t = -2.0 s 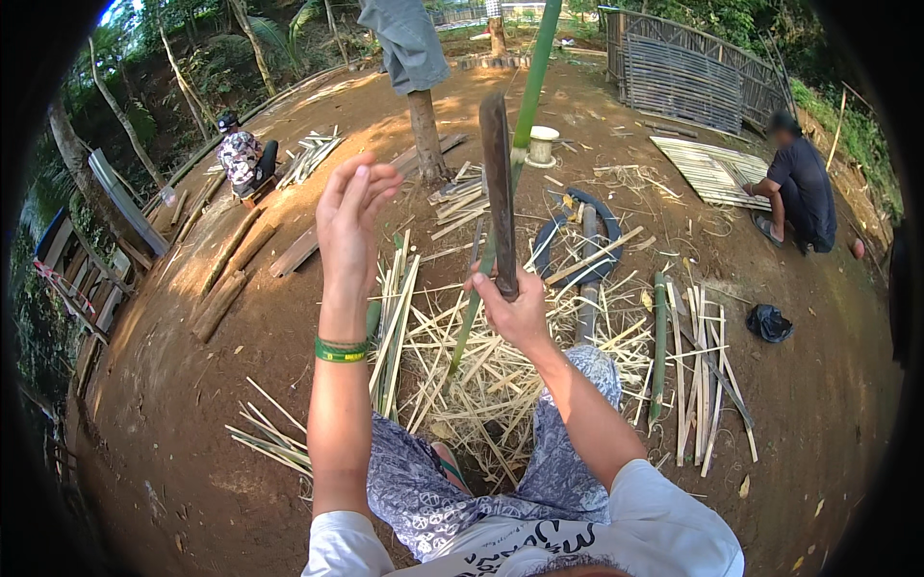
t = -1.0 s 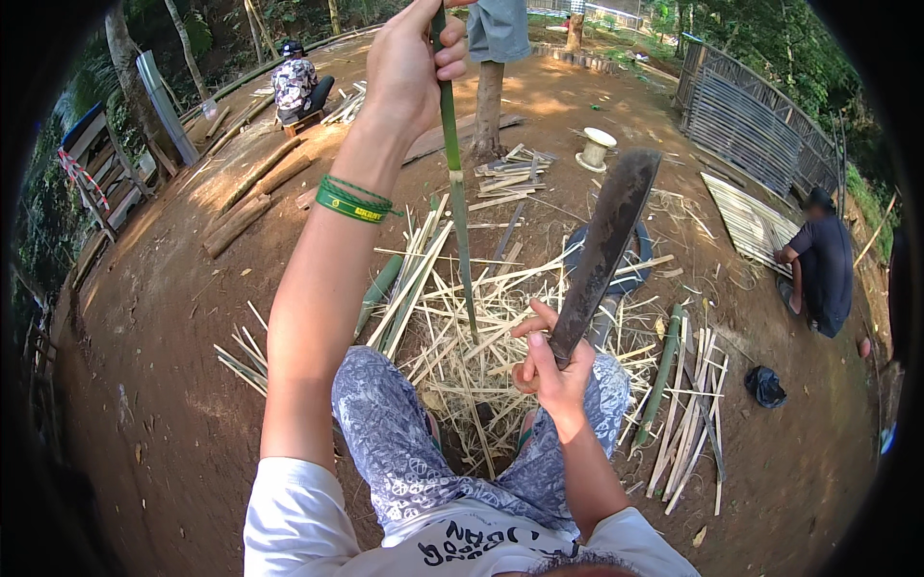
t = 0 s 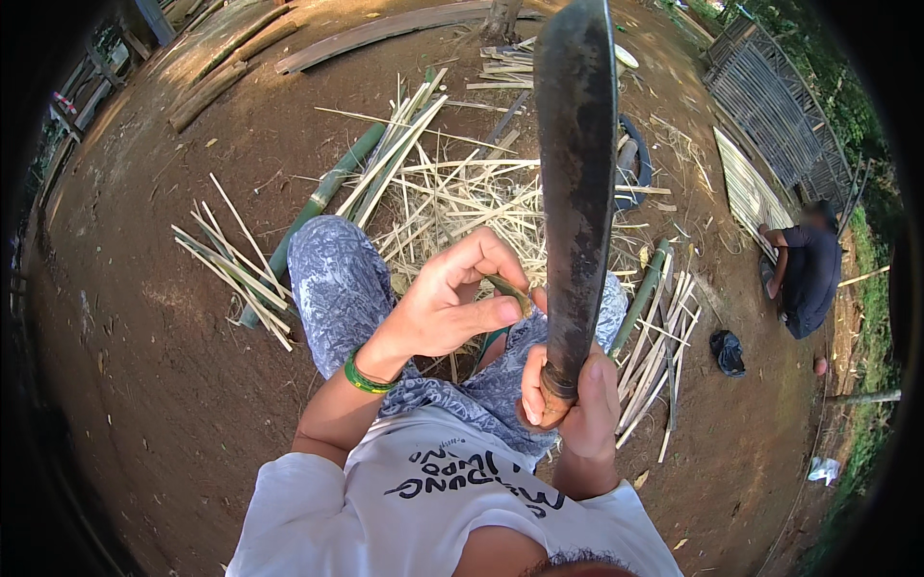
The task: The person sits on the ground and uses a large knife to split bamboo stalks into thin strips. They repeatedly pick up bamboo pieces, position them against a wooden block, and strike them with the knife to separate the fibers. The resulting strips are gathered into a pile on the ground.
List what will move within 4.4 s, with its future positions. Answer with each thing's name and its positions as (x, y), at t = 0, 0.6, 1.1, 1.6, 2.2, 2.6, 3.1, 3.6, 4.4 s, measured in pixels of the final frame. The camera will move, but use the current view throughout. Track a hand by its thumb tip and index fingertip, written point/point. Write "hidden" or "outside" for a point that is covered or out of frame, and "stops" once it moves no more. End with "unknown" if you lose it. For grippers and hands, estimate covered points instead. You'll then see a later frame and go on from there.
large machete with wooden handle: (576, 224) (563, 244) (568, 250) (566, 253) (568, 253) (570, 260) (575, 262) (571, 256) (570, 244)
long green-skinned bamboo strip: (508, 291) (516, 310) (521, 309) (521, 307) (523, 309) (532, 320) (538, 327) (537, 330) (530, 307)
left hand: (520, 313)/(514, 281) (522, 333)/(517, 307) (528, 334)/(520, 309) (530, 334)/(521, 310) (533, 336)/(524, 313) (539, 344)/(532, 324) (546, 348)/(539, 329) (545, 350)/(537, 330) (550, 330)/(542, 310)
right hand: (603, 352)/(528, 304) (590, 378)/(514, 347) (594, 380)/(515, 353) (592, 381)/(518, 363) (593, 385)/(523, 344) (593, 389)/(536, 345) (591, 386)/(551, 345) (596, 381)/(557, 363) (593, 355)/(557, 342)

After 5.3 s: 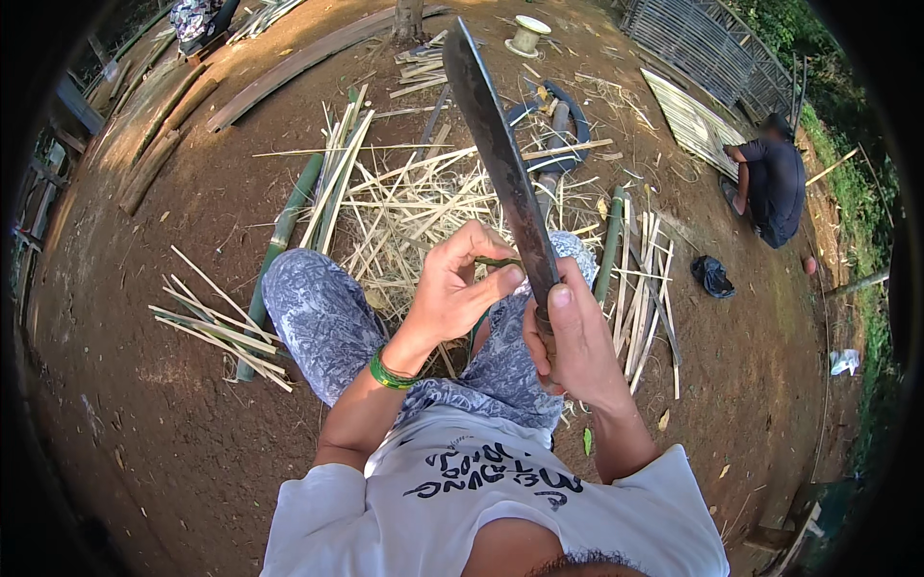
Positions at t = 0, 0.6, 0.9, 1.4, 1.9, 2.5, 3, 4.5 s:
large machete with wooden handle: (514, 195) (518, 179) (525, 191) (526, 171) (532, 176) (521, 155) (521, 168) (469, 176)
long green-skinned bamboo strip: (498, 261) (503, 252) (499, 250) (503, 245) (500, 237) (497, 230) (493, 226) (475, 253)
left hand: (521, 278)/(508, 266) (526, 264)/(511, 253) (525, 262)/(512, 253) (526, 250)/(513, 244) (526, 245)/(513, 239) (524, 237)/(510, 229) (517, 231)/(503, 226) (500, 245)/(491, 254)
right hand: (557, 286)/(526, 272) (554, 276)/(534, 275) (561, 266)/(531, 275) (561, 258)/(532, 264) (566, 244)/(531, 256) (562, 238)/(527, 244) (555, 233)/(525, 244) (528, 259)/(502, 260)

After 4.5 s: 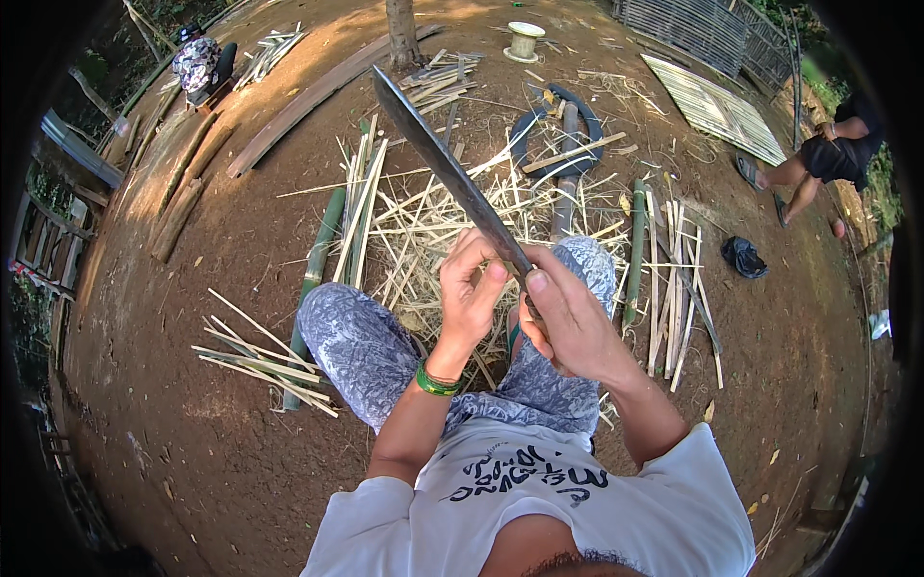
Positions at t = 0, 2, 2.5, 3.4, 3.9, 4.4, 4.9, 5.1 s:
large machete with wooden handle: (469, 198) (391, 286) (375, 277) (375, 227) (388, 176) (393, 187) (416, 219) (415, 247)
long green-skinned bamboo strip: (488, 268) (434, 314) (421, 283) (438, 219) (384, 144) (396, 160) (414, 174) (419, 199)
left hand: (509, 259)/(504, 267) (445, 342)/(421, 326) (393, 340)/(407, 362) (391, 227)/(414, 243) (340, 116)/(336, 101) (353, 141)/(342, 134) (313, 141)/(322, 109) (288, 152)/(307, 107)
right hand: (533, 270)/(513, 272) (447, 331)/(441, 291) (421, 332)/(418, 313) (431, 279)/(428, 283) (414, 200)/(414, 238) (418, 207)/(403, 237) (439, 242)/(431, 270) (443, 270)/(433, 293)

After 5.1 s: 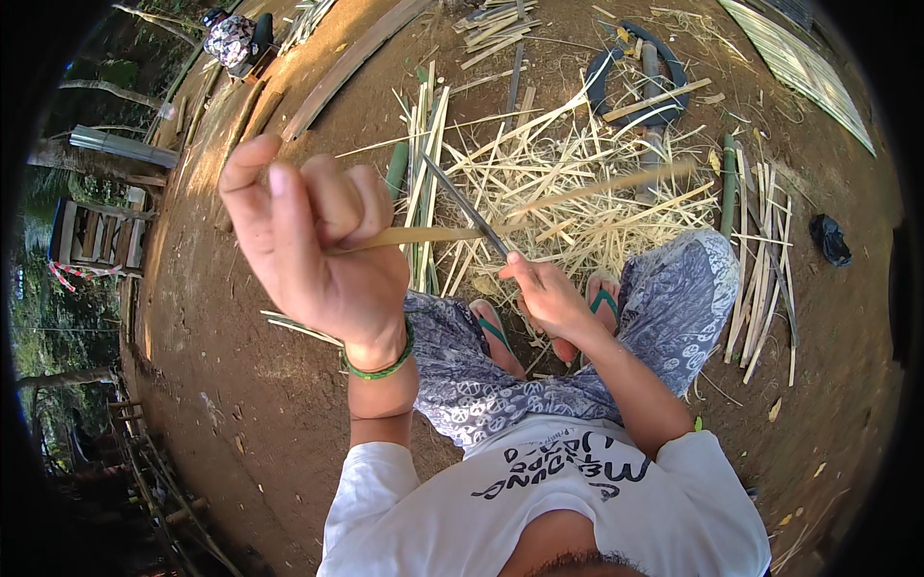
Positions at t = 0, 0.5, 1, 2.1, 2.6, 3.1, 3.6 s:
large machete with wooden handle: (479, 224) (409, 238) (420, 260) (489, 247) (498, 235) (465, 222) (444, 229)
long green-skinned bamboo strip: (448, 234) (489, 242) (515, 269) (512, 262) (480, 261) (433, 227) (439, 228)
left hand: (247, 204)/(249, 140) (285, 302)/(258, 260) (341, 404)/(329, 379) (347, 364)/(336, 351) (405, 343)/(389, 258) (274, 290)/(352, 260) (263, 304)/(336, 273)
right hand: (511, 254)/(502, 273) (488, 315)/(477, 309) (513, 331)/(507, 329) (527, 279)/(531, 296) (521, 272)/(536, 286) (502, 267)/(524, 303) (502, 257)/(517, 286)

